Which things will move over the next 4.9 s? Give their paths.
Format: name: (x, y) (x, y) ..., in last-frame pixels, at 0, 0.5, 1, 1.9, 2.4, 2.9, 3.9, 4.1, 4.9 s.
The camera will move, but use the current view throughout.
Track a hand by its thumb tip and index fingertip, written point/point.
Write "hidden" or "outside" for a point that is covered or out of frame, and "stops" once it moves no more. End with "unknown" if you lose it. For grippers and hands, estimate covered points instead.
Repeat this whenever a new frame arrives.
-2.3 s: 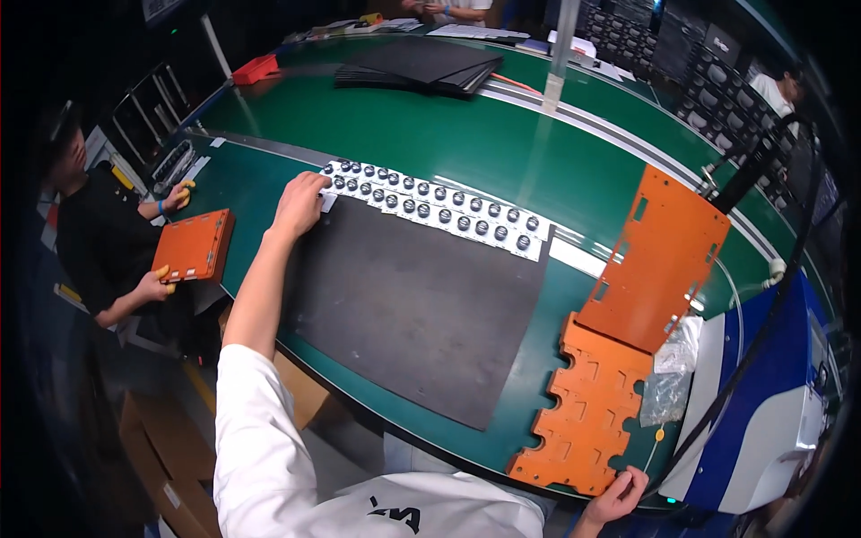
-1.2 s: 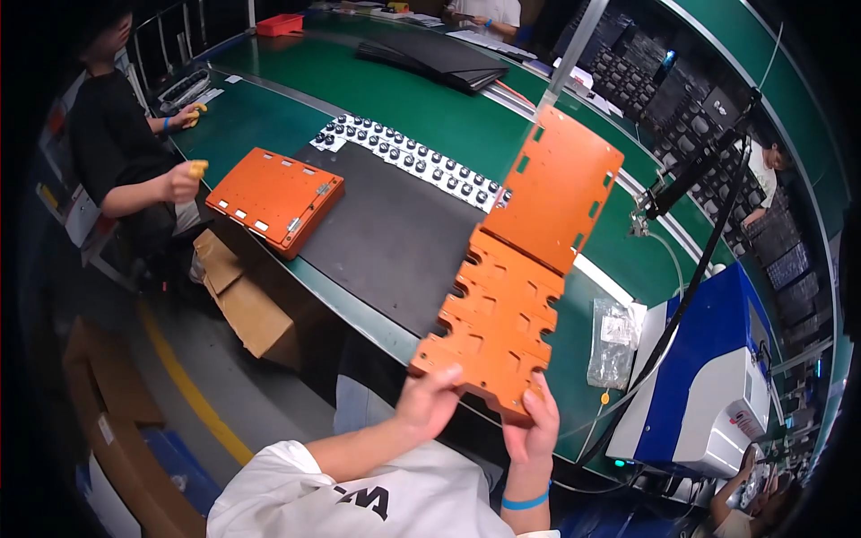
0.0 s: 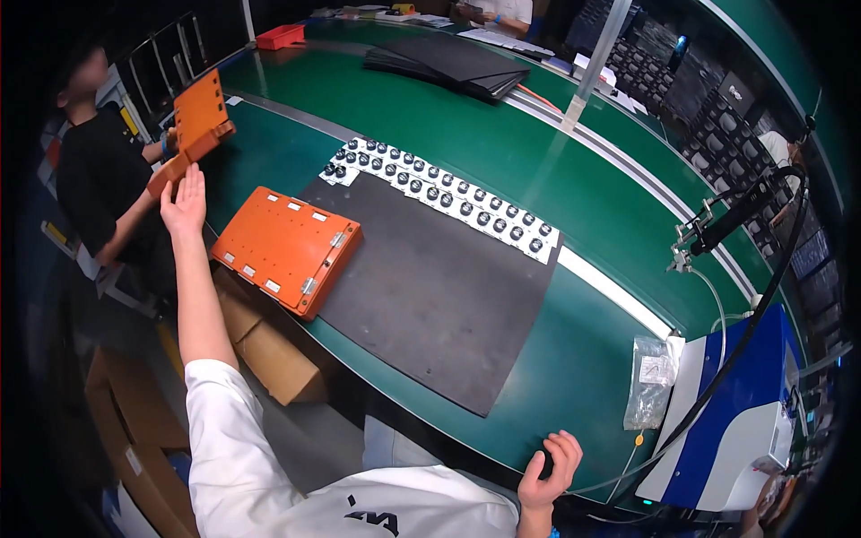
orange hinged fixture: (192, 137) (255, 119) stops
orange hinged fixture: (288, 247) (289, 247) (313, 301) (573, 397) stops
black electric screwdriver: (733, 219) (733, 219) (733, 219) (733, 219) (733, 219) (733, 219) (730, 403) (718, 439) (709, 438)
left hand: (170, 180)/(182, 170) (232, 220)/(230, 235) (255, 328)/(266, 324) (543, 462)/(551, 460) (545, 464)/(556, 470) (587, 311)/(585, 291) (580, 304)/(576, 293) stops
right hand: (541, 455)/(546, 444) (546, 456)/(549, 446) (546, 459)/(548, 450) (606, 467)/(621, 449) (608, 467)/(621, 450) (660, 380)/(672, 347) (752, 378)/(752, 360) (736, 415)/(744, 394) (721, 417)/(721, 409)

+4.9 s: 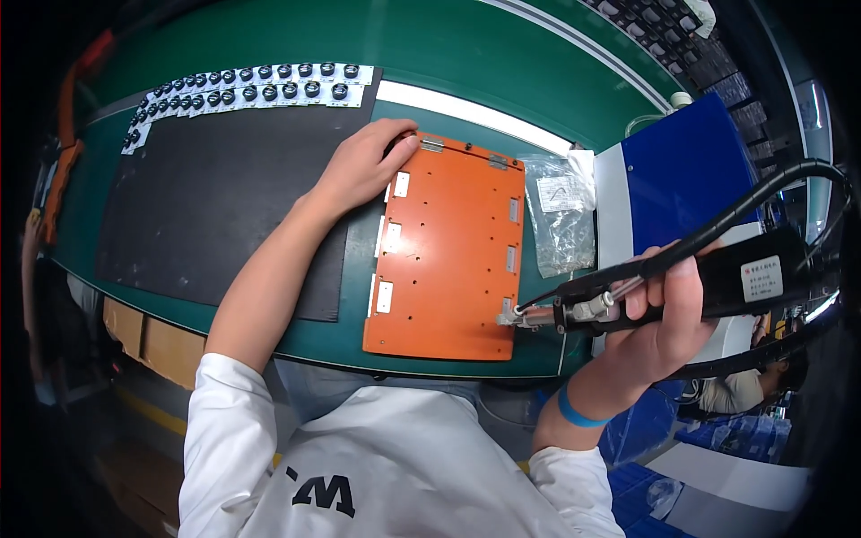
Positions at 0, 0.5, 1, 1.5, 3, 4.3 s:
black electric screwdriver: (673, 289) (712, 290) (677, 281) (676, 280) (669, 280) (671, 223)
right hand: (682, 248)/(677, 235) (752, 248)/(751, 205) (696, 240)/(695, 208) (697, 240)/(699, 206) (684, 237)/(684, 221) (682, 179)/(680, 155)

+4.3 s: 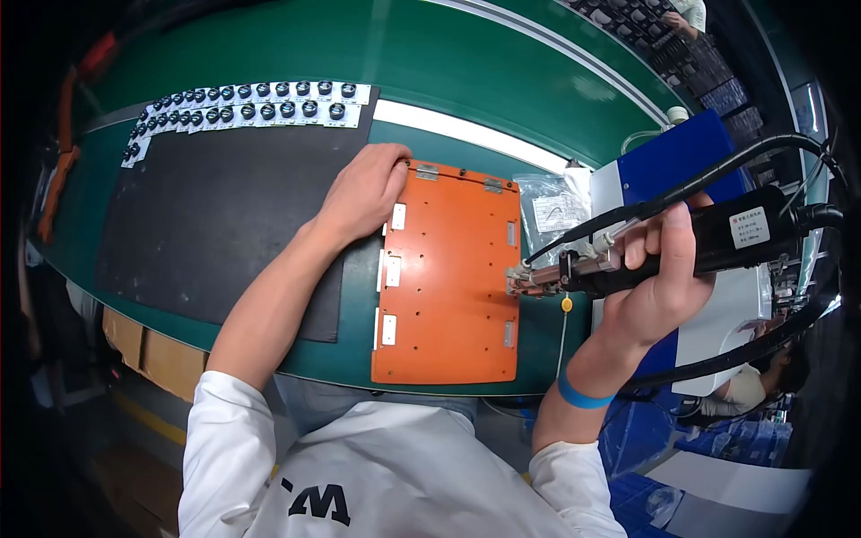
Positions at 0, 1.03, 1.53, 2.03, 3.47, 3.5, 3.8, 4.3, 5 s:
black electric screwdriver: (666, 249) (667, 240) (666, 235) (660, 244) (653, 185) (652, 184) (652, 189) (712, 199) (647, 165)
right hand: (678, 206)/(677, 180) (677, 190)/(676, 164) (677, 192)/(675, 167) (663, 197)/(663, 171) (660, 136)/(659, 123) (659, 135)/(660, 123) (656, 138)/(654, 133) (732, 147)/(719, 141) (651, 121)/(654, 110)

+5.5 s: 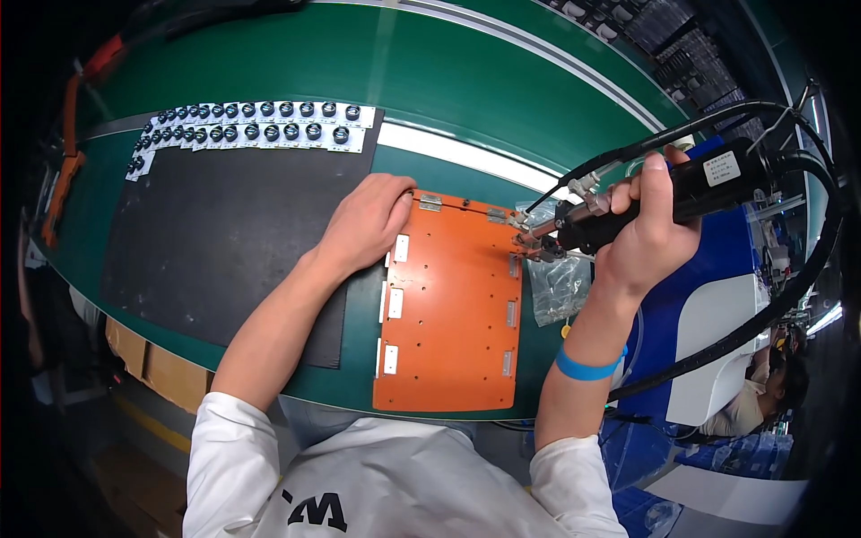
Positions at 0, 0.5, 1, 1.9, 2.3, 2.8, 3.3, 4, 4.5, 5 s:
black electric screwdriver: (646, 202) (672, 209) (560, 153) (523, 147) (605, 148) (526, 163) (520, 168) (562, 237) (536, 223) (508, 228)
right hand: (655, 155)/(658, 144) (689, 152)/(698, 140) (560, 81)/(568, 60) (515, 80)/(519, 78) (634, 59)/(639, 43) (519, 93)/(533, 71) (499, 102)/(505, 96) (567, 143)/(585, 107) (530, 148)/(543, 108) (480, 153)/(494, 131)

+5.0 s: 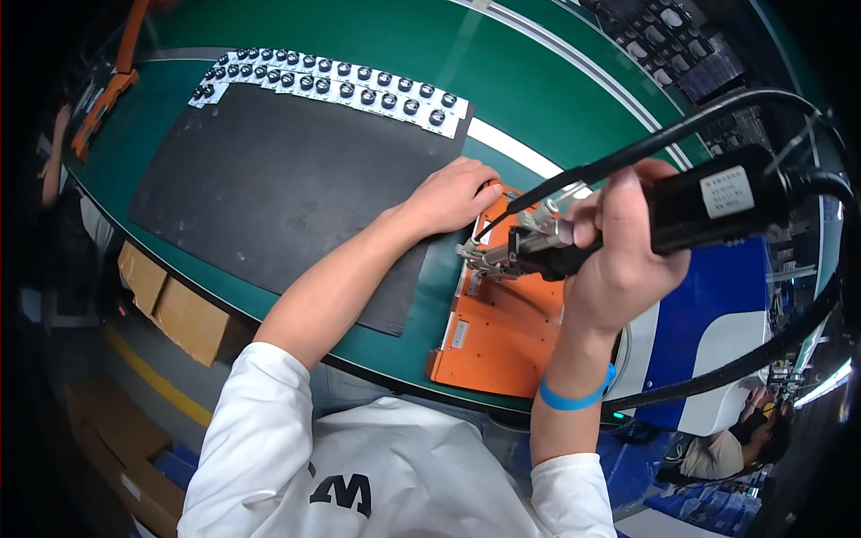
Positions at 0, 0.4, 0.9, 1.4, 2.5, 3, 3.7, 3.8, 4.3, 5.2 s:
black electric screwdriver: (626, 227) (687, 270) (641, 247) (624, 244) (636, 308) (695, 323) (640, 322) (639, 320) (702, 274) (705, 104)
right hand: (622, 168)/(627, 155) (741, 219)/(725, 199) (651, 196)/(661, 166) (618, 188)/(625, 174) (617, 263)/(632, 251) (758, 282)/(731, 288) (647, 280)/(662, 232) (643, 275)/(655, 234) (738, 231)/(734, 200) (517, 387)/(577, 345)

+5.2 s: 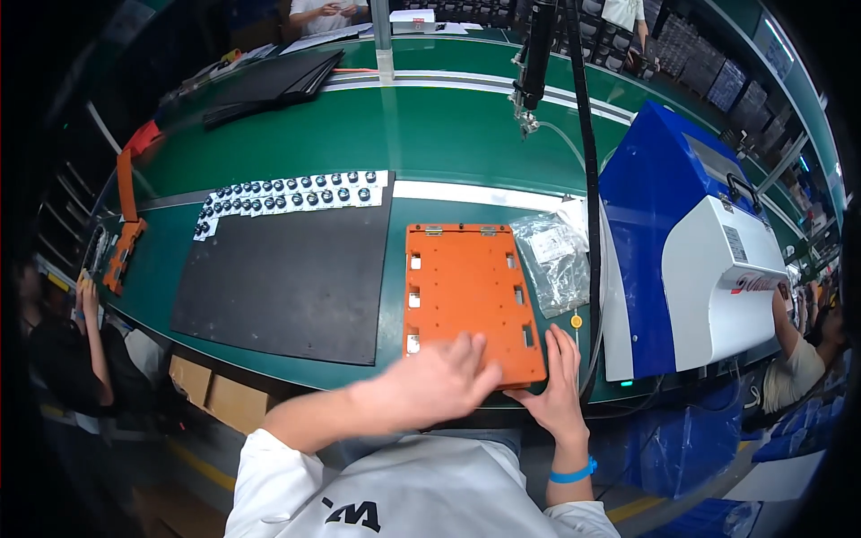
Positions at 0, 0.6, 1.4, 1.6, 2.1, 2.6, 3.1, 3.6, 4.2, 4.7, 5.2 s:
orange hinged fixture: (468, 303) (462, 235) stops
silver plate with black lens: hidden (422, 267) (423, 266) (419, 262) (299, 285) (297, 284) (219, 234) (221, 221) (213, 226) stops
silver plate with black lens: hidden (422, 307) (422, 307) (422, 307) (422, 307) (422, 307) (422, 307) (422, 307) (424, 308) (393, 299) (340, 305)
silver plate with black lens: hidden (501, 266) (501, 266) (501, 266) (501, 266) (501, 266) (501, 266) (501, 266) (501, 266) (499, 266) (463, 273)
left hand: (459, 378)/(477, 356) (416, 118)/(404, 104) (413, 266)/(400, 274) (407, 260)/(400, 271) (286, 300)/(285, 297) (300, 294)/(286, 270) (215, 238)/(220, 219) (218, 221)/(220, 200) (415, 301)/(394, 310) (384, 305)/(371, 306) (312, 314)/(310, 306)
right hand: (509, 389)/(548, 331) (542, 374)/(552, 353) (556, 365)/(560, 342) (546, 362)/(549, 343) (556, 361)/(556, 347) (555, 359)/(555, 346) (560, 361)/(561, 346) (564, 364)/(566, 350) (522, 268)/(534, 278) (521, 264)/(524, 274) (483, 285)/(489, 285)

